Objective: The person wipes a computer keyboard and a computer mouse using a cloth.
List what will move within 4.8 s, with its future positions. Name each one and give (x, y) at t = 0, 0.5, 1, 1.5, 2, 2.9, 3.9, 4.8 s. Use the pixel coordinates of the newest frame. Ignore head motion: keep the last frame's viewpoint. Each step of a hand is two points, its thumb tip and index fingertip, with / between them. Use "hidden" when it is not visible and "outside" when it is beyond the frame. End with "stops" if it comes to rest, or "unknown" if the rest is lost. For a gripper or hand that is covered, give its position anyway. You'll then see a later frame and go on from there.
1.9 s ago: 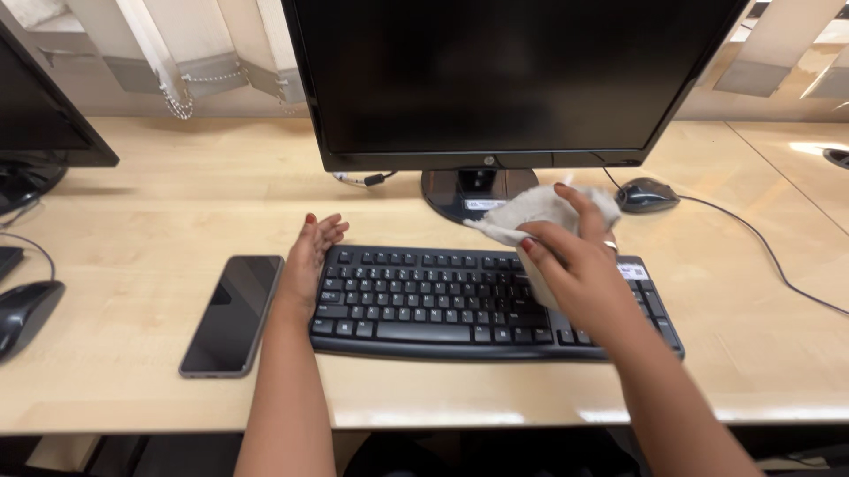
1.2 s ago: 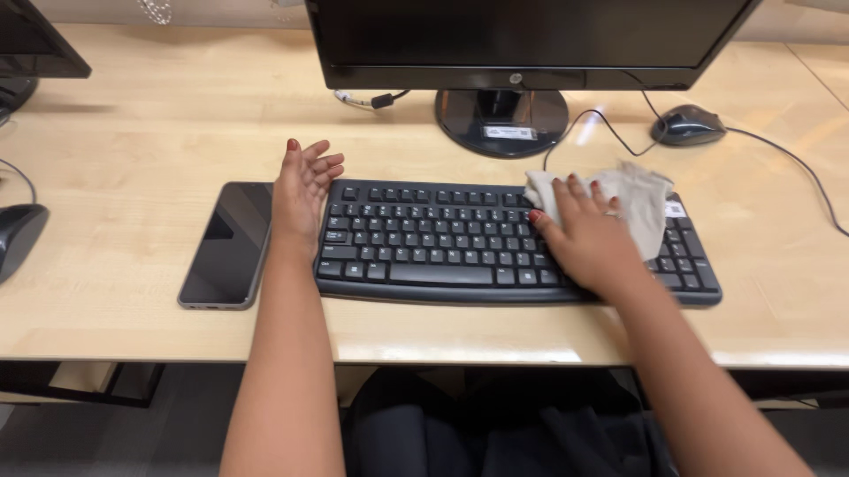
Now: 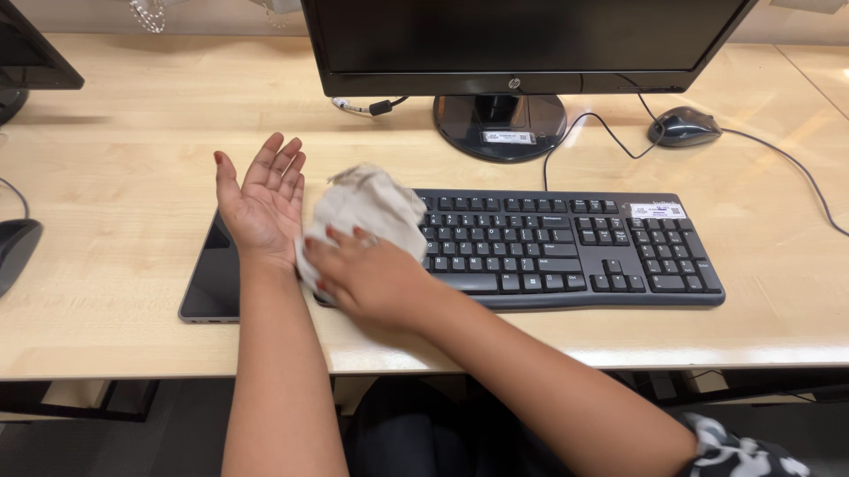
light grey cloth: (365, 219) (542, 256) (354, 249) (548, 225) (582, 191) (666, 203) (602, 181) (663, 261)
left hand: (215, 156)/(284, 135) (270, 151)/(325, 148) (240, 153)/(307, 143) (385, 204)/(380, 195) (466, 204)/(442, 186) (513, 190)/(498, 202) (510, 189)/(497, 199) (505, 190)/(496, 195)
right hand: (322, 283)/(308, 248) (524, 316)/(501, 275) (333, 316)/(304, 279) (503, 260)/(513, 215) (549, 195)/(556, 176) (629, 208)/(634, 184) (574, 197)/(571, 174) (642, 327)/(621, 275)

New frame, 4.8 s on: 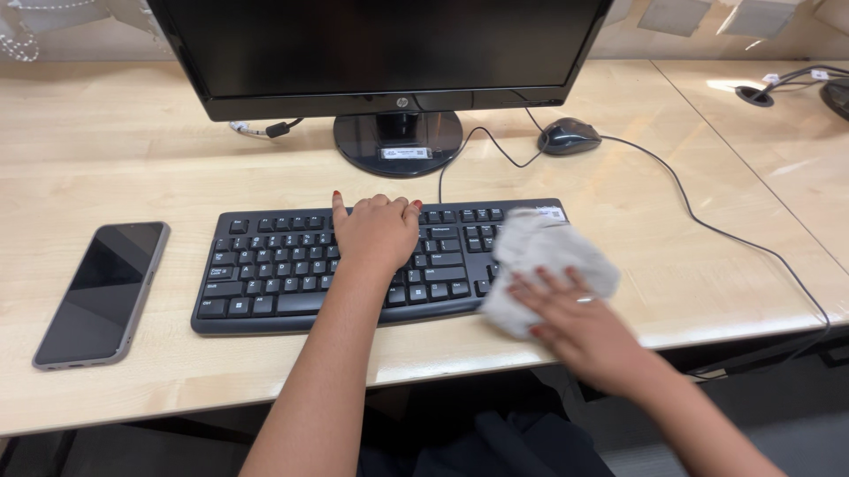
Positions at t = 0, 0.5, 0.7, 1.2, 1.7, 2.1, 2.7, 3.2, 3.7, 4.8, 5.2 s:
light grey cloth: (547, 262) (458, 259) (570, 253) (582, 260) (576, 229) (636, 226) (632, 240) (700, 237) (687, 231) (491, 187) (499, 192)
black wired computer mouse: (568, 136) (568, 136) (568, 136) (568, 136) (568, 136) (568, 136) (590, 149) (638, 242) (635, 296) (466, 262) (473, 274)
left hand: (407, 204)/(404, 209) (404, 218)/(389, 196) (436, 287)/(408, 212) (479, 337)/(499, 219) (477, 324)/(485, 210) (545, 199)/(538, 150) (580, 158)/(573, 120) (672, 231)/(629, 215) (628, 261)/(643, 253) (454, 214)/(486, 199) (463, 228)/(495, 205)
right hand: (533, 325)/(513, 278) (443, 333)/(417, 292) (557, 301)/(545, 259) (555, 291)/(557, 255) (565, 243)/(564, 221) (675, 220)/(651, 198) (668, 241)/(643, 222) (727, 245)/(702, 214) (715, 228)/(687, 214) (476, 237)/(480, 193) (475, 245)/(483, 204)

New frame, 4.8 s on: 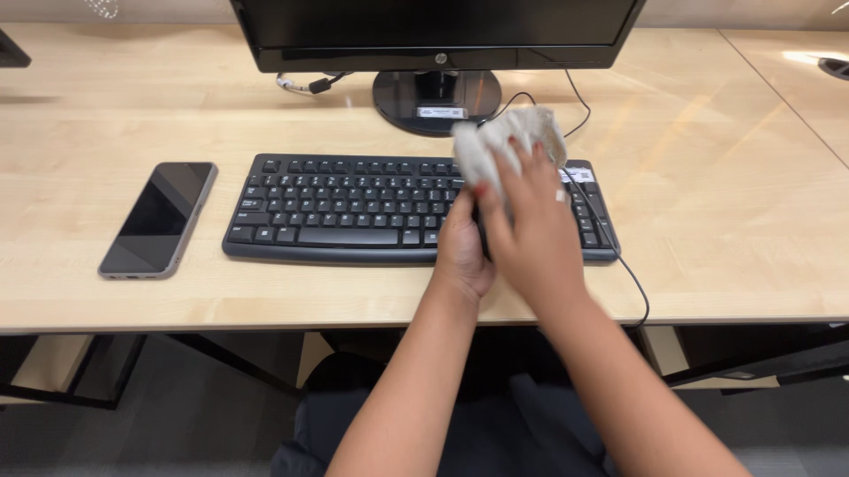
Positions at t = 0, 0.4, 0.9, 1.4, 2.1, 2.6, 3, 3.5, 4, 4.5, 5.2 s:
light grey cloth: (507, 143) (514, 149) (525, 195) (521, 189) (581, 220) (507, 176) (561, 279) (518, 189) (532, 160) (504, 254) (536, 167)
black wired computer mouse: (483, 225) (490, 237) hidden hidden (537, 240) (516, 224) (497, 209) (491, 219) (503, 222) (499, 207) (503, 237)
left hand: (472, 175)/(507, 163) (480, 189)/(516, 170) (485, 183)/(529, 170) (488, 187)/(533, 182) (512, 197)/(507, 173) (490, 204)/(515, 185) (454, 182)/(508, 171) (469, 185)/(511, 176) (491, 191)/(519, 177) (459, 186)/(526, 185) (501, 186)/(539, 173)
right hand: (488, 193)/(496, 150) (487, 202)/(499, 162) (538, 219)/(540, 178) (494, 245)/(485, 192) (598, 220)/(589, 178) (501, 214)/(512, 155) (576, 305)/(592, 256) (532, 194)/(537, 151) (537, 164)/(583, 110) (493, 312)/(482, 280) (527, 204)/(538, 149)

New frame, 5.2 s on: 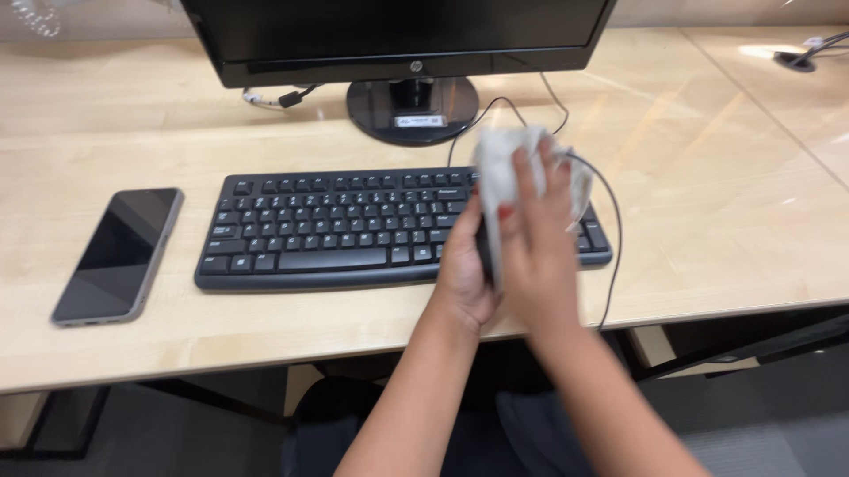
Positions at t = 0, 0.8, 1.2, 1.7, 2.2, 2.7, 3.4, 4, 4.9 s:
light grey cloth: (517, 172) (520, 245) (509, 270) (469, 174) (549, 211) (573, 228) (517, 158) (530, 149) (667, 148)
black wired computer mouse: (486, 245) (496, 210) (496, 211) (512, 206) (531, 199) (538, 225) (510, 239) (510, 238) (500, 223)
left hand: (481, 193)/(518, 177) (452, 183)/(507, 173) (454, 183)/(502, 172) (447, 197)/(486, 178) (508, 207)/(527, 161) (566, 242)/(502, 160) (498, 201)/(511, 177) (495, 200)/(512, 179) (472, 184)/(518, 176)
right hand: (511, 211)/(518, 154) (507, 280)/(517, 250) (505, 298)/(507, 274) (465, 229)/(446, 179) (536, 216)/(525, 184) (595, 217)/(566, 205) (543, 155)/(549, 108) (539, 140)/(546, 94) (730, 126)/(701, 85)

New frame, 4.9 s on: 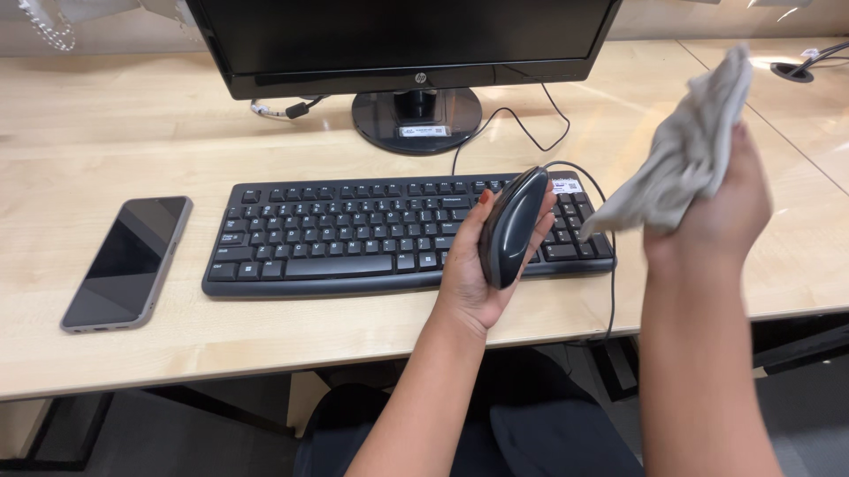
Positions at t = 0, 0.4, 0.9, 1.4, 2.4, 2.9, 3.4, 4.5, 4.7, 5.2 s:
light grey cloth: (683, 152) (579, 214) (613, 203) (522, 197) (499, 171) (511, 203) (559, 219) (547, 218) (549, 228) (544, 272)
black wired computer mouse: (515, 227) (538, 214) (516, 228) hidden hidden (498, 241) (502, 223) (513, 221) stops
left hand: (487, 188)/(532, 180) (503, 210)/(507, 168) (466, 190)/(515, 178) (502, 209)/(524, 175) (486, 226)/(513, 173) (478, 203)/(525, 181) (471, 204)/(524, 196) (494, 205)/(519, 187) (502, 207)/(519, 189) (481, 211)/(499, 188)
right hand: (748, 129)/(718, 89) (568, 202)/(570, 177) (648, 194)/(629, 198) (518, 223)/(520, 173) (516, 194)/(526, 147) (532, 207)/(528, 164) (599, 197)/(570, 177) (568, 212)/(555, 170) (554, 235)/(535, 199) (537, 290)/(551, 239)

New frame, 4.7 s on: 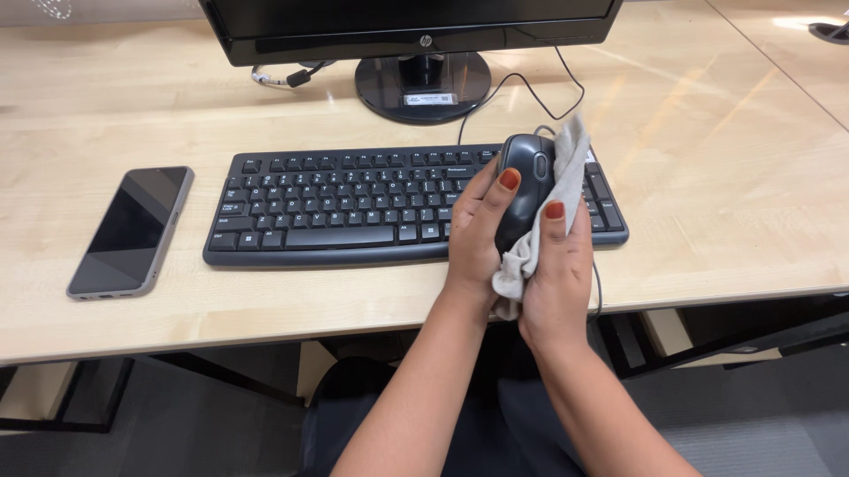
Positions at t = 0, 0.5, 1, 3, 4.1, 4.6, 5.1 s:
light grey cloth: (557, 199) (551, 244) (555, 234) (536, 179) (314, 172) (363, 197) (325, 164)
black wired computer mouse: (523, 189) (524, 195) (509, 224) (651, 198) stops
left hand: (508, 176)/(527, 157) (485, 181)/(506, 157) (526, 215)/(507, 176) (493, 218)/(455, 181) (226, 193)/(232, 183) (164, 190)/(199, 175) (182, 189)/(215, 177)
right hand: (562, 204)/(544, 169) (543, 262)/(559, 210) (558, 244)/(560, 190) (532, 198)/(562, 169) (253, 235)/(255, 187) (373, 277)/(342, 248) (273, 209)/(272, 174)

